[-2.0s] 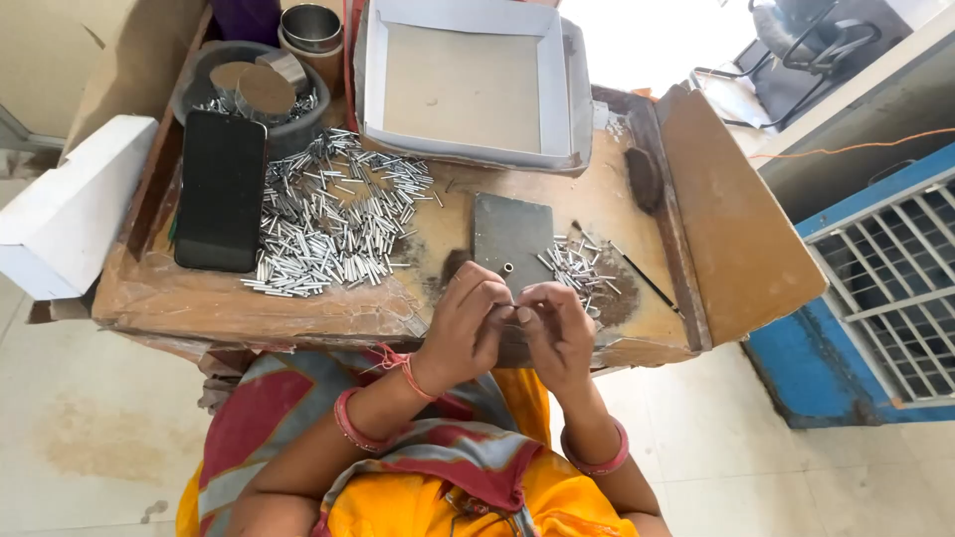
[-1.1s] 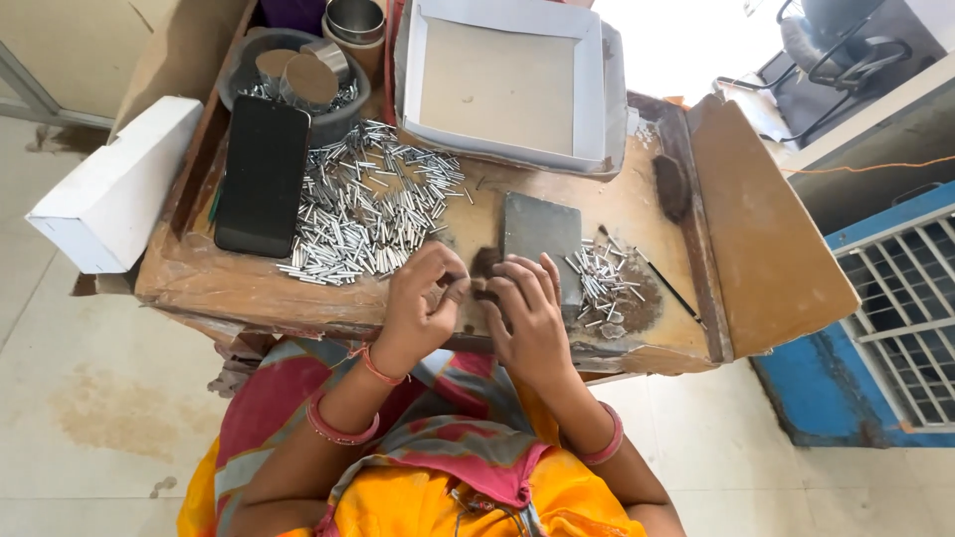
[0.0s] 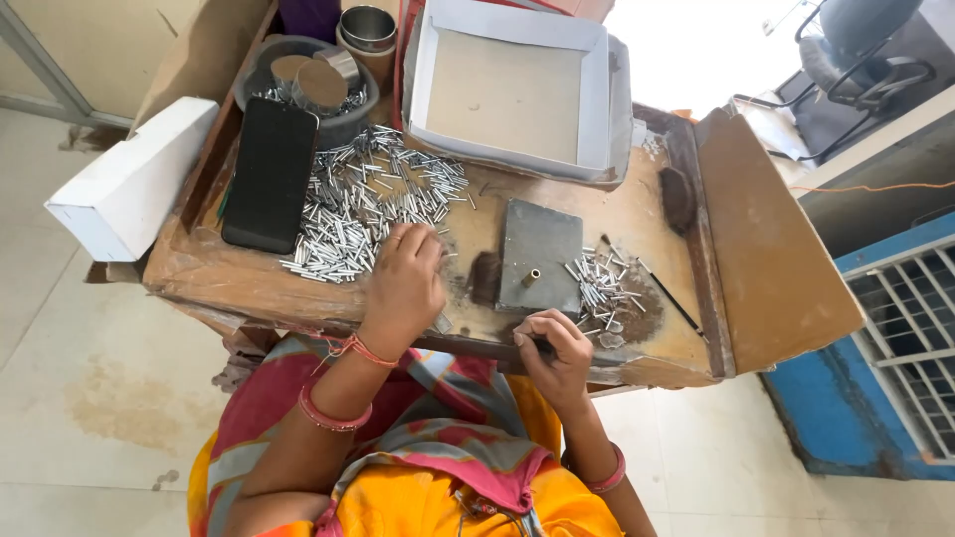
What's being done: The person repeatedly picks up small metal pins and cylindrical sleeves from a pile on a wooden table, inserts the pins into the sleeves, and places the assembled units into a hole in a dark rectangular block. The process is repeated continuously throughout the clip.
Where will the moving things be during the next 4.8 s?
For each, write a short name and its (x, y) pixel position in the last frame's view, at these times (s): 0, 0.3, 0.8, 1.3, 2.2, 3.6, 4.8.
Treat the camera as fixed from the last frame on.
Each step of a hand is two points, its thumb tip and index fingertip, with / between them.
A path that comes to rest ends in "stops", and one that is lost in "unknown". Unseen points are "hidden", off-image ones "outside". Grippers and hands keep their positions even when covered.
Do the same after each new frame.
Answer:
small silver metal pin: hidden (499, 296) (542, 328) (550, 332) (549, 332) (549, 339) (550, 342)
left hand: (437, 266)/(440, 249) (483, 303)/(496, 288) (529, 331)/(537, 324) (539, 333)/(542, 325) (540, 338)/(549, 326) (537, 348)/(551, 328) (544, 347)/(537, 342)
right hand: (520, 333)/(524, 328) (519, 335)/(526, 326) (543, 339)/(545, 339) (563, 337)/(555, 334) (557, 334)/(551, 336) (553, 353)/(550, 337) (566, 352)/(566, 345)

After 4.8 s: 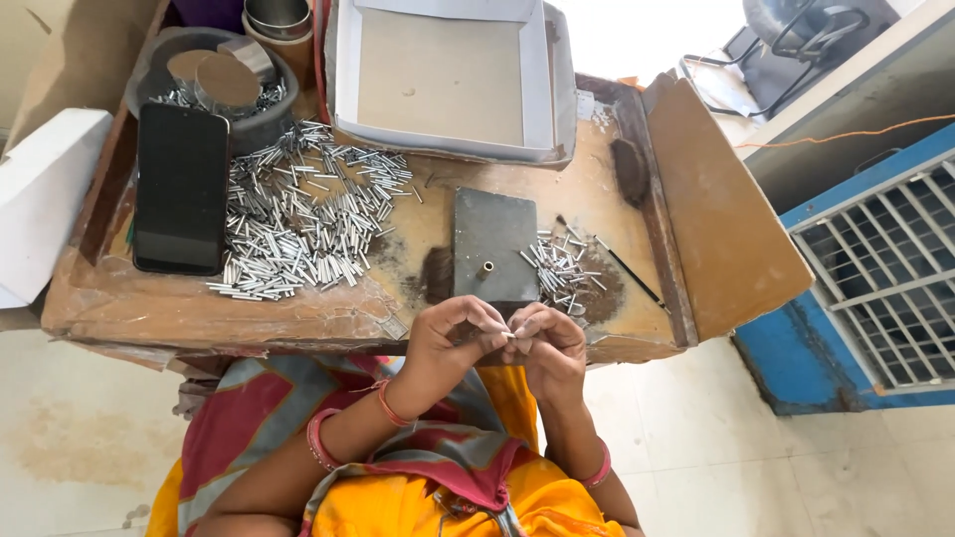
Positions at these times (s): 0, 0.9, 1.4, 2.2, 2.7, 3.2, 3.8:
right hand: (527, 341)/(526, 335) (511, 342)/(518, 317) (523, 348)/(529, 327) (516, 346)/(525, 339) (519, 342)/(526, 337) (518, 338)/(523, 332) (522, 338)/(527, 329)

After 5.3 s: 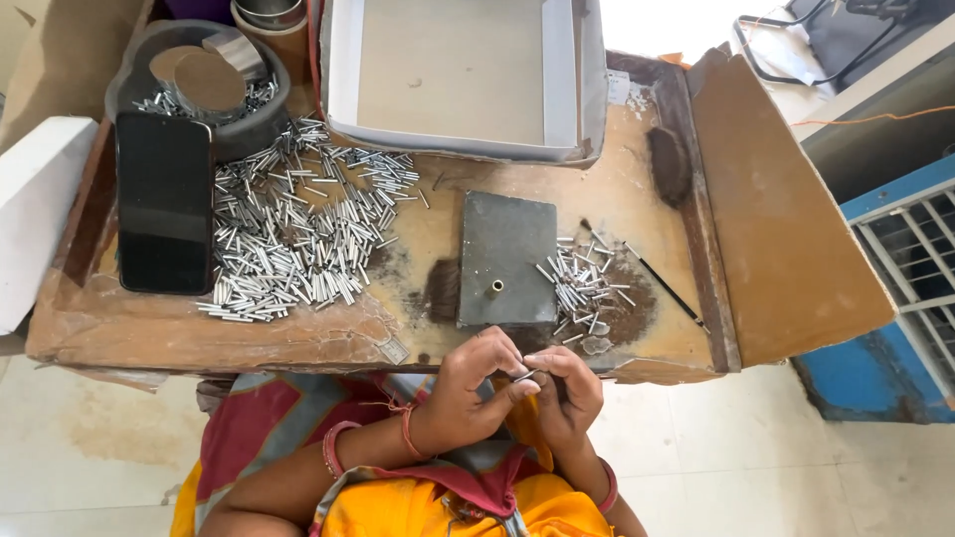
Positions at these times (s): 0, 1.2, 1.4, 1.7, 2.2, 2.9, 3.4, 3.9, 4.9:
small silver metal pin: (525, 376) (510, 356) (504, 356) (504, 358) (448, 325) hidden hidden (439, 242) (429, 267)
left hand: (532, 386)/(511, 372) (509, 361)/(490, 360) (501, 358)/(485, 357) (503, 366)/(493, 371) (446, 318)/(438, 318) (437, 332)/(438, 308) (437, 289)/(435, 262) (432, 253)/(444, 251) (428, 274)/(421, 263)
right hand: (538, 369)/(535, 361) (510, 379)/(522, 348) (497, 385)/(516, 346) (511, 374)/(511, 360) (505, 378)/(498, 367) (560, 297)/(565, 294) (491, 302)/(482, 284) (483, 309)/(471, 295) (445, 348)/(442, 342)

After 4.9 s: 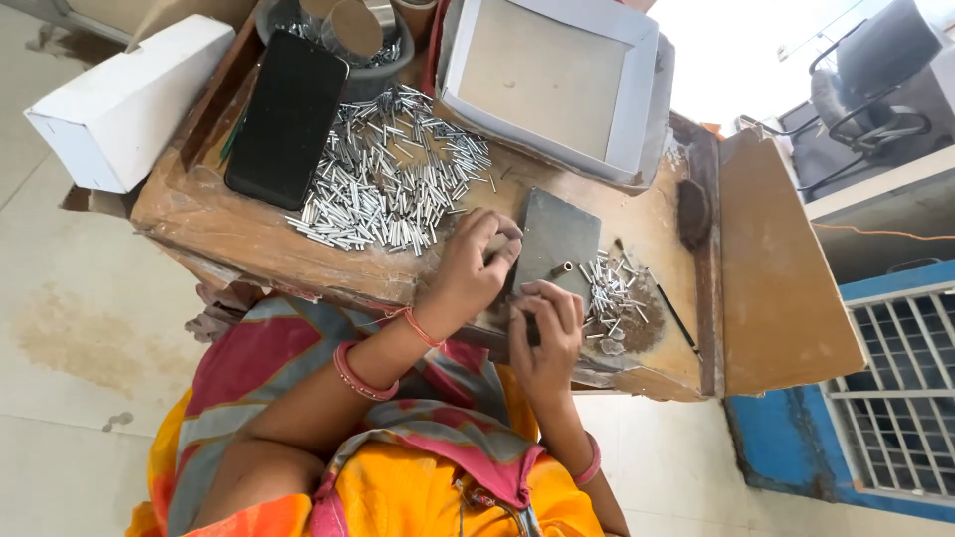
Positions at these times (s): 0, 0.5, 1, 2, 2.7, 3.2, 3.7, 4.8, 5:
small silver metal pin: (518, 239) (522, 228) (512, 256) hidden hidden hidden hidden (521, 283) (523, 282)
left hand: (515, 245)/(512, 234) (508, 229)/(529, 234) (504, 261)/(503, 252) (491, 283)/(494, 278) (503, 284)/(501, 272) (507, 285)/(499, 275) (511, 285)/(502, 278) stops
right hand: (517, 311)/(519, 304) (517, 315)/(518, 298) (507, 288)/(508, 272) (533, 317)/(534, 316) (527, 340)/(529, 340) (521, 337)/(525, 333) (520, 341)/(524, 339) (515, 348)/(518, 341) (512, 350)/(516, 343)

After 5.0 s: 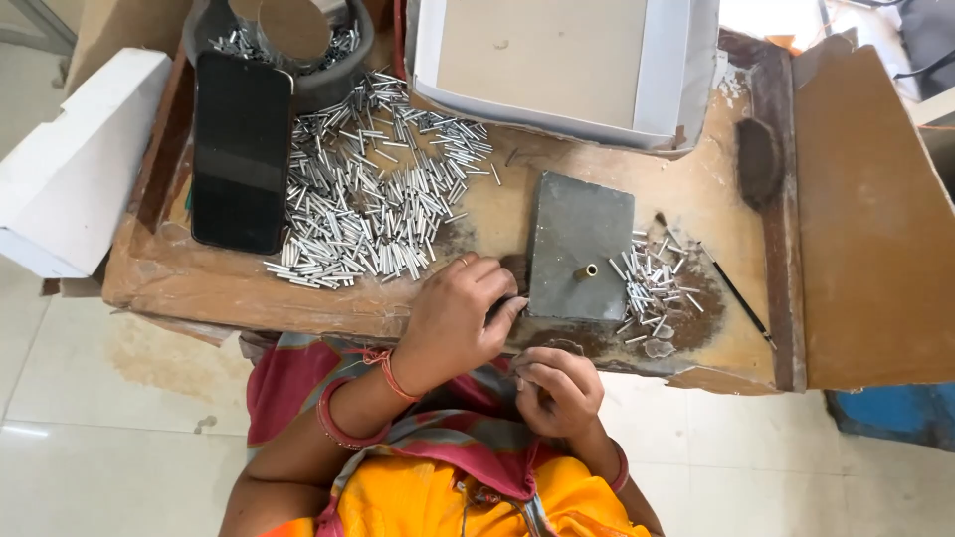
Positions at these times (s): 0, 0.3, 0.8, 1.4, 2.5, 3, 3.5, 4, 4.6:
small silver metal pin: (525, 301) (527, 301) (530, 300) (527, 299) (562, 356) (592, 287) (592, 291) (587, 295) (605, 328)
left hand: (518, 306)/(506, 297) (520, 305)/(510, 296) (522, 303)/(511, 298) (522, 301)/(512, 290) (557, 357)/(552, 362) (584, 300)/(577, 282) (581, 306)/(579, 284) (578, 309)/(572, 294) (595, 345)/(593, 330)
right hand: (524, 372)/(526, 368) (526, 374)/(527, 372) (525, 377)/(524, 375) (535, 364)/(540, 362) (569, 370)/(574, 363) (609, 286)/(609, 277) (602, 306)/(611, 266) (605, 312)/(602, 283) (623, 324)/(624, 319)

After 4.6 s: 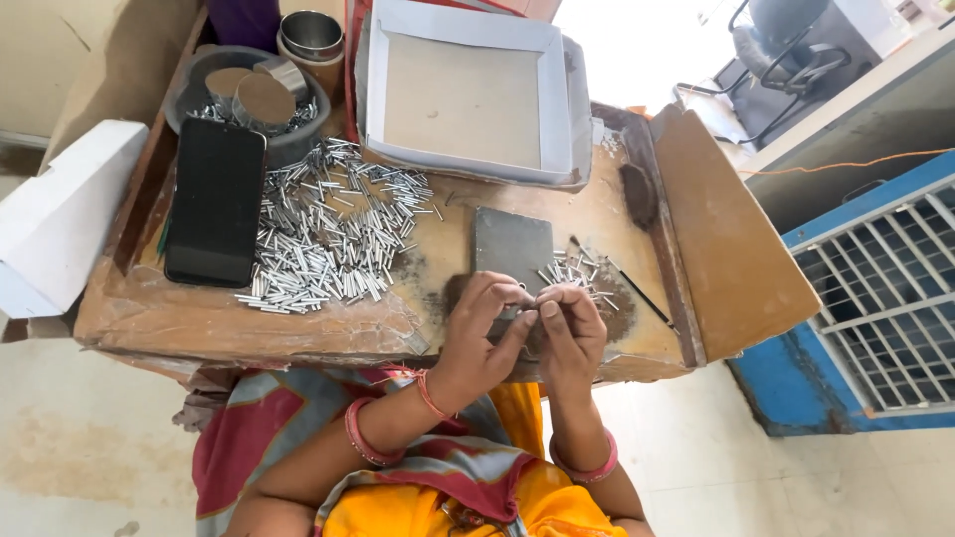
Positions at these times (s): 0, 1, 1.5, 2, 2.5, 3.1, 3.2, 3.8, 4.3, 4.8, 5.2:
small silver metal pin: (534, 304) (437, 293) (483, 329) hidden hidden hidden hidden hidden hidden hidden hidden
small silver metal pin: hidden hidden hidden hidden (486, 301) (512, 332) (510, 339) (519, 339) (521, 339) (523, 342) (526, 345)
left hand: (527, 313)/(523, 300) (421, 292)/(418, 288) (484, 340)/(479, 336) (414, 257)/(413, 252) (470, 311)/(480, 296) (500, 337)/(511, 325) (501, 347)/(512, 331) (512, 344)/(502, 338) (512, 345)/(502, 340) (513, 347)/(504, 341) (514, 344)/(510, 345)
right hand: (549, 305)/(549, 301) (477, 333)/(476, 318) (487, 348)/(488, 329) (488, 341)/(489, 332) (504, 330)/(504, 324) (522, 336)/(515, 330) (523, 349)/(511, 329) (538, 346)/(537, 339) (533, 345)/(533, 339) (527, 354)/(541, 320) (533, 350)/(542, 334)

